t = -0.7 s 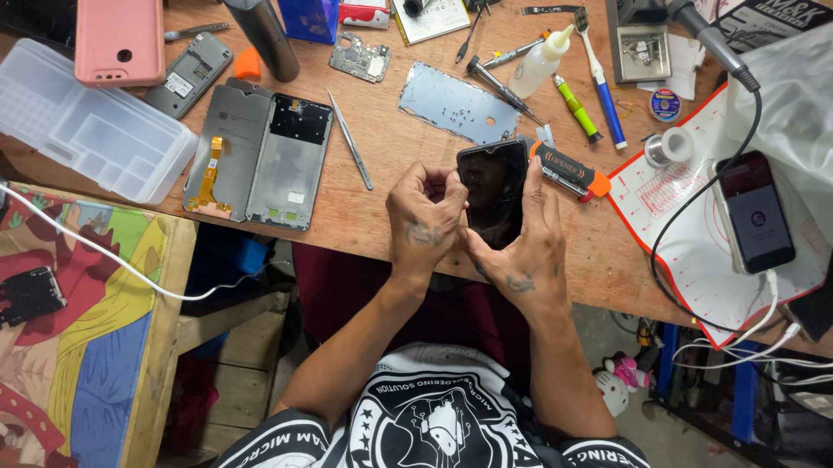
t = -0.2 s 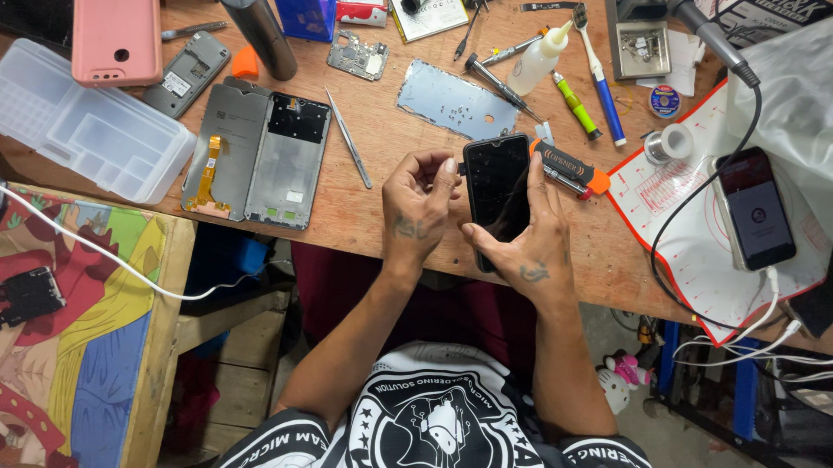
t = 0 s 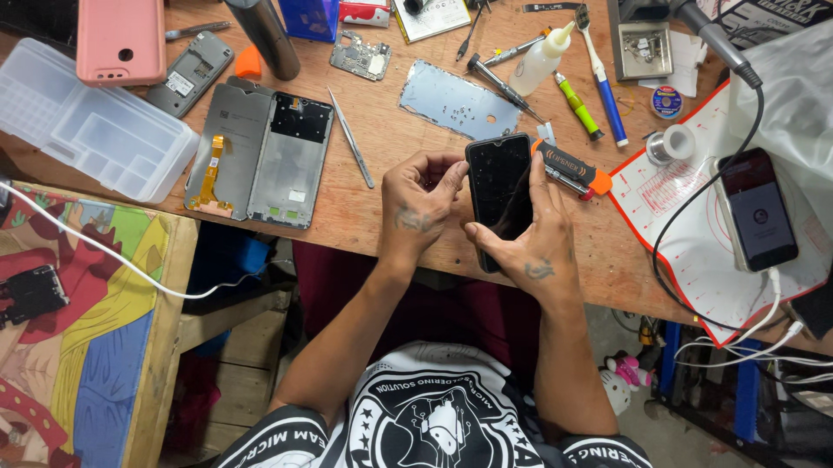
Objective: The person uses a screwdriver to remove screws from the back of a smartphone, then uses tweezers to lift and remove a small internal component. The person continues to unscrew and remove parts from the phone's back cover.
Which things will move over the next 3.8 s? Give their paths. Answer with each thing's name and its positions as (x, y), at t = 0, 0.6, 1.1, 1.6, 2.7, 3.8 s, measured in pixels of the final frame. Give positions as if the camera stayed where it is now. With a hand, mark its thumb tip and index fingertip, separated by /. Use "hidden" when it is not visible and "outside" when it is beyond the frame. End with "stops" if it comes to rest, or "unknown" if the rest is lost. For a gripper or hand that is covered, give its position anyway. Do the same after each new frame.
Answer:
black smartphone with cracked screen: (501, 199) (502, 200) (516, 199) (516, 199) (500, 212) (498, 217)
small SIM card tray: (460, 169) (457, 169) (432, 142) (435, 91) (425, 94) (425, 94)
left hand: (465, 165)/(465, 163) (448, 168)/(462, 157) (416, 144)/(427, 133) (419, 83)/(419, 85) (471, 184)/(475, 149) (467, 184)/(472, 154)
right hand: (467, 232)/(543, 149) (470, 231)/(538, 148) (481, 225)/(551, 151) (480, 225)/(554, 144) (471, 245)/(522, 157) (464, 251)/(527, 160)

